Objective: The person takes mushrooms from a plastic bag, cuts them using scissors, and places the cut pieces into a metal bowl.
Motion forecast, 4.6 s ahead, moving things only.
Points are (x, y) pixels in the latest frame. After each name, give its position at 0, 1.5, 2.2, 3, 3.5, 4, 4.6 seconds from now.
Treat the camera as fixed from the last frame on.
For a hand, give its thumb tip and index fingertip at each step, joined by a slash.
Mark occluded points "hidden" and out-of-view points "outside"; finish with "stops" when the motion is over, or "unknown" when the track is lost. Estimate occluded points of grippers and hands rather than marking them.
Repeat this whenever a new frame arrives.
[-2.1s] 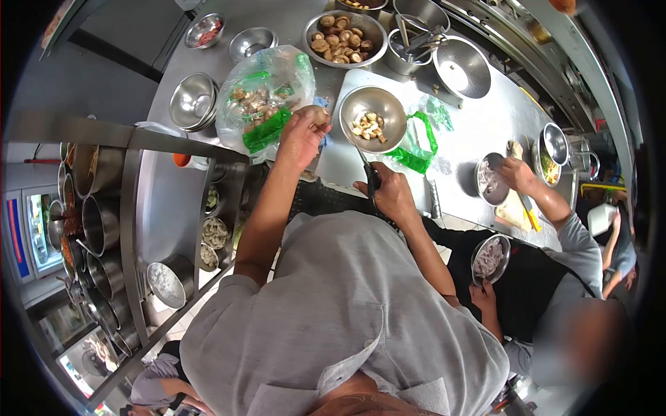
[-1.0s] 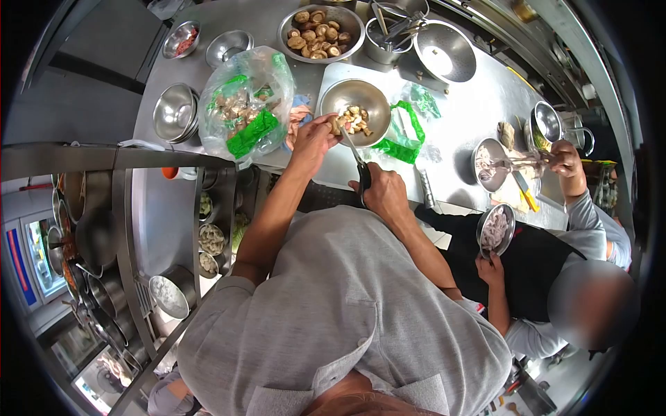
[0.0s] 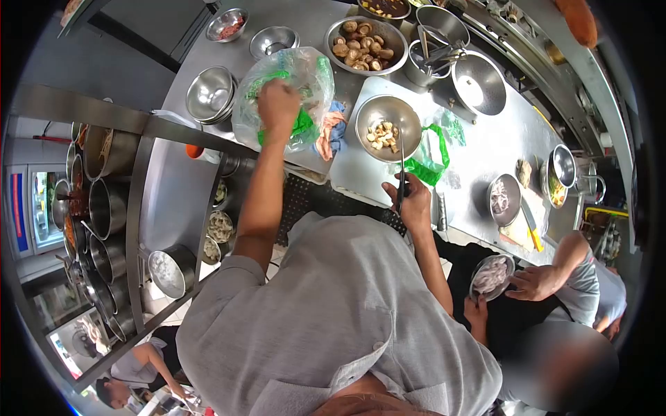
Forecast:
black-handled scissors: (402, 177) (390, 179) (388, 180) (402, 179) (401, 176) stops
shiitake mushroom: hidden (368, 128) (372, 136) (367, 60) hidden hidden hidden
left hand: (290, 87)/(284, 88) (365, 138)/(366, 119) (371, 144)/(370, 128) (371, 66)/(368, 59) (273, 106)/(268, 108) (288, 116)/(287, 109) (290, 95)/(284, 84)
right hand: (383, 183)/(397, 178) (379, 198)/(395, 184) (378, 198)/(394, 193) (385, 186)/(393, 184) (384, 188)/(390, 184) stops

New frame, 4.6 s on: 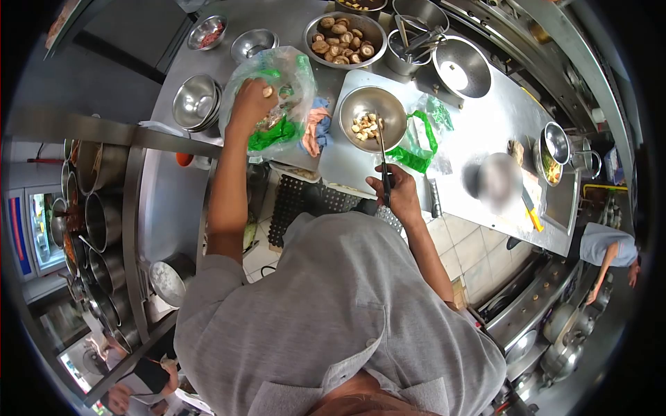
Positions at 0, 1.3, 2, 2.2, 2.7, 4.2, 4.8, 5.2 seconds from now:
small clear plastic bag with green top: (273, 127) (273, 127) (273, 127) (273, 127) (272, 129) (287, 101) stops
shiitake mushroom: (267, 92) (358, 131) hidden hidden hidden hidden hidden hidden
shiitake mushroom: hidden hidden hidden hidden hidden (336, 115) (349, 120) (349, 122)
left hand: (272, 96)/(266, 85) (358, 141)/(359, 126) (297, 75)/(292, 70) (267, 117)/(264, 118) (276, 130)/(273, 125) (328, 109)/(341, 109) (341, 113)/(357, 113) (341, 114)/(356, 118)
right hand: (367, 179)/(377, 172) (371, 191)/(387, 184) (373, 179)/(387, 171) (371, 180)/(385, 173) (365, 181)/(381, 170) (366, 184)/(382, 173) (375, 185)/(392, 175) (376, 183)/(394, 170)

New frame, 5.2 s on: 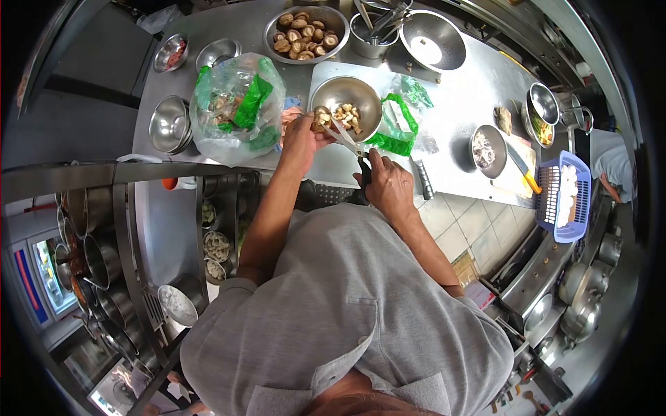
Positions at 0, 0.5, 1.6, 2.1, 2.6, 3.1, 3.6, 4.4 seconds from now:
shiitake mushroom: hidden hidden hidden hidden hidden (235, 110) (294, 116) (328, 120)
left hand: (311, 112)/(327, 113) (308, 110)/(325, 113) (306, 99)/(316, 103) (223, 97)/(222, 93) (249, 113)/(244, 110) (237, 111)/(232, 101) (287, 115)/(292, 98) (325, 121)/(328, 106)
right hand: (358, 176)/(374, 160) (356, 178)/(371, 161) (353, 174)/(369, 162) (357, 177)/(374, 163) (348, 177)/(365, 163) (349, 178)/(366, 164) (345, 182)/(360, 164) (357, 181)/(370, 167)

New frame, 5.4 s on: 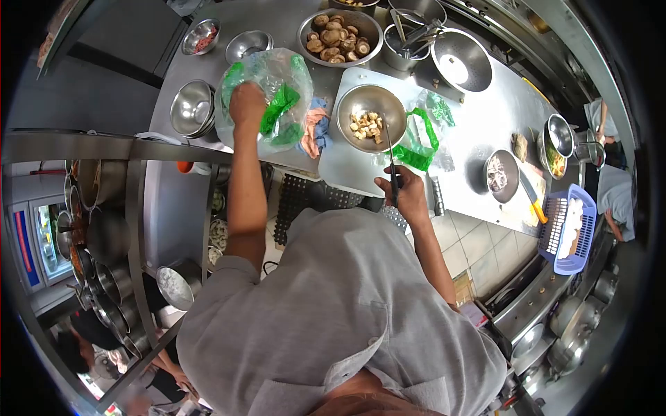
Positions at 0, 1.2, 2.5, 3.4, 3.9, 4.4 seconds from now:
black-handled scissors: (392, 166) (372, 169) (395, 169) (384, 163) stops
shiitake mushroom: hidden (334, 121) (350, 83) hidden hidden hidden
left hand: (257, 88)/(256, 86) (336, 130)/(329, 91) (361, 95)/(347, 61) (256, 109)/(255, 98) (269, 124)/(272, 115) (266, 110)/(257, 93)

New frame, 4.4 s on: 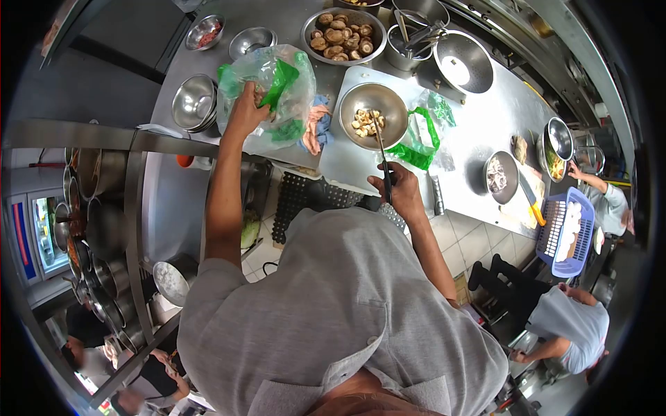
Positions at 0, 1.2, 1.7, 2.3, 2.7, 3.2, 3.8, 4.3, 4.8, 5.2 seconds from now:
black-handled scissors: (385, 162) (384, 164) (372, 169) (367, 168) (369, 166) (376, 168) (378, 164) (375, 167) (387, 162) (396, 159)
small clear plastic bag with green top: (278, 96) (279, 84) (299, 82) (339, 93) stops
shiitake mushroom: hidden hidden (290, 104) (329, 115) (339, 123) (356, 127) (355, 122) (357, 122) (344, 106) hidden
left hand: (268, 106)/(260, 89) (263, 90)/(251, 98) (275, 96)/(298, 96) (322, 109)/(323, 96) (331, 115)/(345, 112) (351, 117)/(365, 122) (344, 108)/(363, 119) (344, 111)/(364, 122) (339, 94)/(349, 101) (336, 10)/(337, 16)
right hand: (368, 180)/(381, 169) (369, 179)/(383, 178) (360, 186)/(376, 172) (357, 187)/(373, 173) (362, 184)/(378, 168) (368, 187)/(384, 181) (367, 185)/(386, 172) (366, 187)/(383, 177) (383, 167)/(373, 176) (396, 167)/(381, 172)

